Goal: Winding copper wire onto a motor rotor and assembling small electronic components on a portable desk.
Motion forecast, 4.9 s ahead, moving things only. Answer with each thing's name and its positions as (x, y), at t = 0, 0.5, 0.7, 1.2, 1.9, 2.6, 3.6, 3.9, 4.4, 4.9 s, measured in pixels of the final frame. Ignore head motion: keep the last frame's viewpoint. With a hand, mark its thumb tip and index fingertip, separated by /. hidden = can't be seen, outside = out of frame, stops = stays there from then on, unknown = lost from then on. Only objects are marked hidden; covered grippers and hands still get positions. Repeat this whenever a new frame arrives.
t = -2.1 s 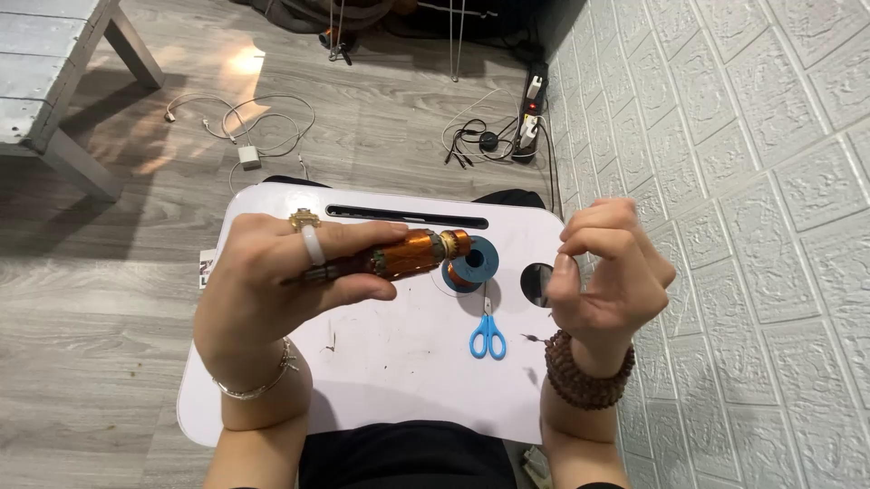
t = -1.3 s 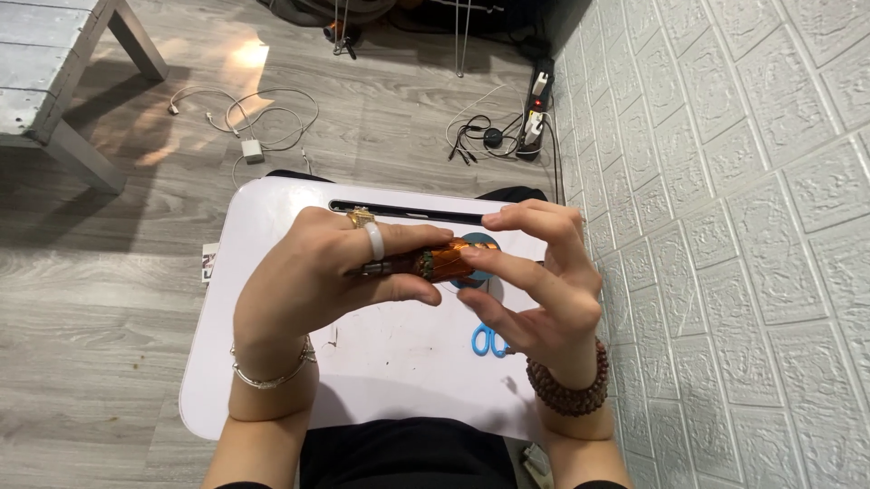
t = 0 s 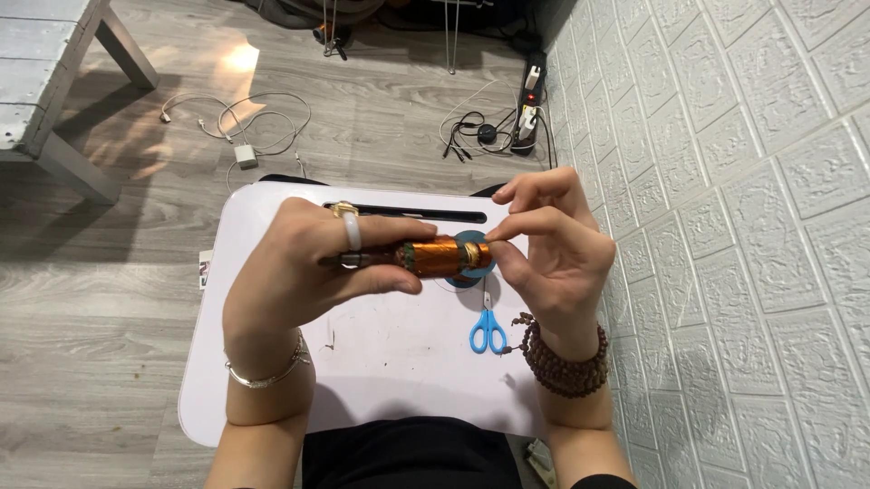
cylindrical copper-wound motor rotor: (432, 257) (424, 218) (409, 186) (543, 221) (441, 309) (416, 311) stops
copper-wound cluster of grey rings: hidden hidden hidden (267, 279) (258, 292) (349, 266) (394, 240) (412, 245) (400, 254) (406, 248)
left hand: (418, 291)/(425, 229) (415, 249)/(422, 193) (400, 198)/(410, 159) (478, 272)/(496, 176) (272, 308)/(254, 272) (363, 275)/(367, 251) (402, 231)/(388, 249) (425, 253)/(417, 229) (433, 268)/(423, 221) (423, 279)/(436, 210)
right hand: (491, 241)/(493, 238) (500, 199)/(487, 181) (483, 220)/(483, 171) (549, 254)/(556, 198) (460, 326)/(455, 300) (433, 310)/(420, 271) (445, 273)/(465, 255) (473, 262)/(485, 252) (464, 259)/(481, 252) (468, 256)/(456, 236)

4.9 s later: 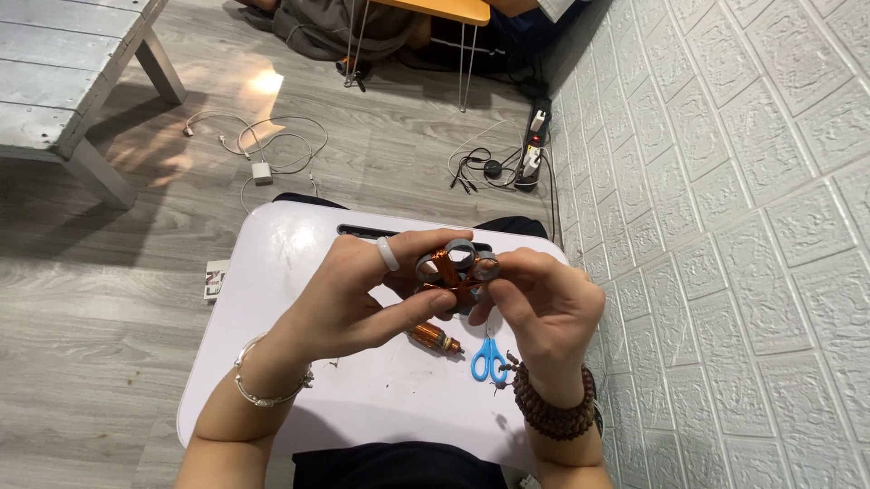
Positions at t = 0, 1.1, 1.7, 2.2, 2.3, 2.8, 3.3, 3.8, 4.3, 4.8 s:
copper-wound cluster of grey rings: (455, 276) (470, 282) (460, 284) (474, 272) (481, 271) (493, 263) (493, 266) (493, 265) (478, 271) (449, 264)
left hand: (452, 304)/(469, 243) (454, 299)/(482, 265) (460, 324)/(462, 296) (465, 309)/(483, 304) (469, 308)/(484, 300) (472, 318)/(488, 283) (477, 305)/(479, 285) (459, 291)/(481, 289) (450, 278)/(465, 273) (437, 271)/(444, 246)
right hand: (492, 286)/(482, 267) (495, 287)/(494, 267) (503, 315)/(524, 300) (501, 289)/(503, 287) (503, 293)/(505, 286) (505, 288)/(499, 279) (501, 289)/(502, 279) (501, 293)/(498, 302) (522, 324)/(522, 321) (519, 286)/(513, 298)

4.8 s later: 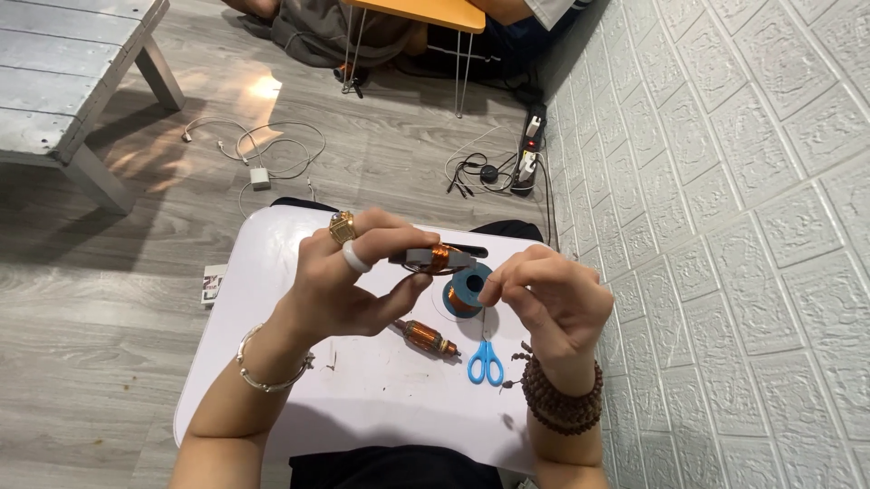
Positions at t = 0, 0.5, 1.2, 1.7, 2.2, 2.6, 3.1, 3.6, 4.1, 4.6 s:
copper-wound cluster of grey rings: (436, 259) (449, 256) (463, 277) (458, 284) (460, 277) (459, 278) (455, 266) (451, 261) (456, 255) (461, 262)
left hand: (429, 269)/(434, 245) (441, 271)/(445, 244) (447, 284)/(464, 277) (452, 294)/(473, 311) (457, 300)/(474, 311) (454, 296)/(473, 309) (445, 310)/(460, 297) (449, 330)/(457, 293) (443, 298)/(462, 284) (453, 303)/(461, 288)
right hand: (508, 284)/(503, 295) (467, 294)/(464, 302) (489, 292)/(491, 281) (501, 301)/(494, 288) (491, 286)/(476, 288) (500, 274)/(491, 282) (477, 282)/(469, 280) (484, 265)/(475, 268) (474, 267)/(472, 259) (480, 262)/(480, 261)

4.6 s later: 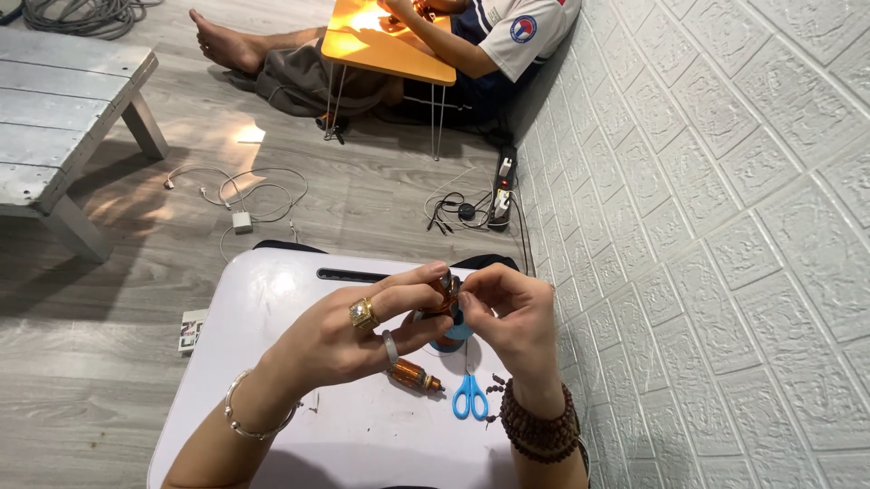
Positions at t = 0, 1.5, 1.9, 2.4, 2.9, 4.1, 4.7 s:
copper-wound cluster of grey rings: (440, 296) (430, 276) (424, 280) (423, 299) (408, 285) (408, 281) (426, 289)
left hand: (435, 334)/(441, 320) (425, 295)/(428, 268) (422, 298)/(421, 270) (438, 310)/(449, 275) (421, 289)/(433, 257) (420, 289)/(427, 258) (435, 296)/(443, 263)
right hand: (459, 296)/(460, 295) (450, 298)/(450, 296) (443, 297)/(443, 301) (446, 312)/(447, 315) (459, 298)/(454, 303) (438, 304)/(436, 282) (441, 299)/(437, 300)

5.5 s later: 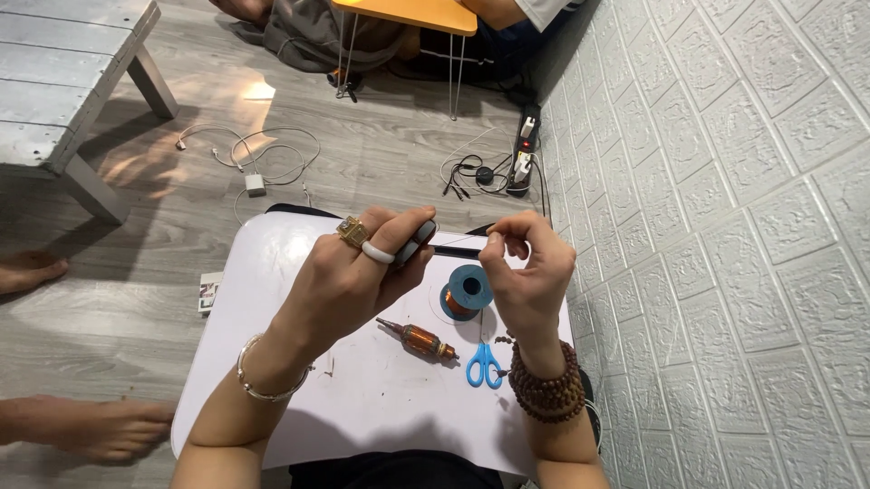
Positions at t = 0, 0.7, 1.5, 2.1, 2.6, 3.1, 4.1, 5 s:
copper-wound cluster of grey rings: (413, 242) (410, 260) (433, 262) (415, 241) (397, 238) (365, 242) (435, 266) (440, 274)
left hand: (424, 245)/(435, 213) (431, 267)/(436, 231) (442, 266)/(456, 237) (425, 248)/(437, 219) (412, 242)/(419, 210) (385, 248)/(383, 211) (445, 286)/(455, 236) (449, 292)/(464, 235)
right hand: (493, 235)/(489, 236) (475, 277)/(476, 263) (451, 279)/(452, 280) (473, 259)/(471, 265) (495, 243)/(495, 257) (554, 230)/(557, 244) (461, 281)/(467, 278) (464, 284)/(462, 269)

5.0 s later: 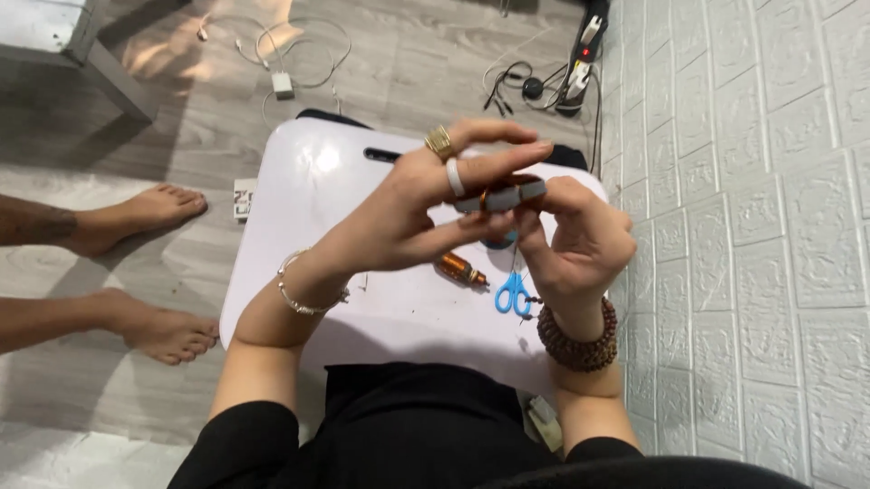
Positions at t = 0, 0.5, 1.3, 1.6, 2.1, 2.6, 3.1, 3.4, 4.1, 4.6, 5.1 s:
copper-wound cluster of grey rings: (500, 196) (486, 213) (443, 193) (454, 191) (474, 188) (481, 183) (469, 178) (449, 163) (429, 141) (332, 100) (472, 182)
left hand: (511, 215)/(539, 151) (485, 217)/(518, 139) (451, 189)/(446, 194) unknown
right hand: (525, 208)/(523, 192) (525, 200)/(527, 196) (525, 228)/(530, 226) (520, 220)/(543, 192) (488, 214)/(498, 195) (504, 209)/(511, 208) (519, 212)/(516, 223) (551, 200)/(544, 212) (617, 174)/(606, 180) (709, 167)/(701, 169) (497, 205)/(503, 198)

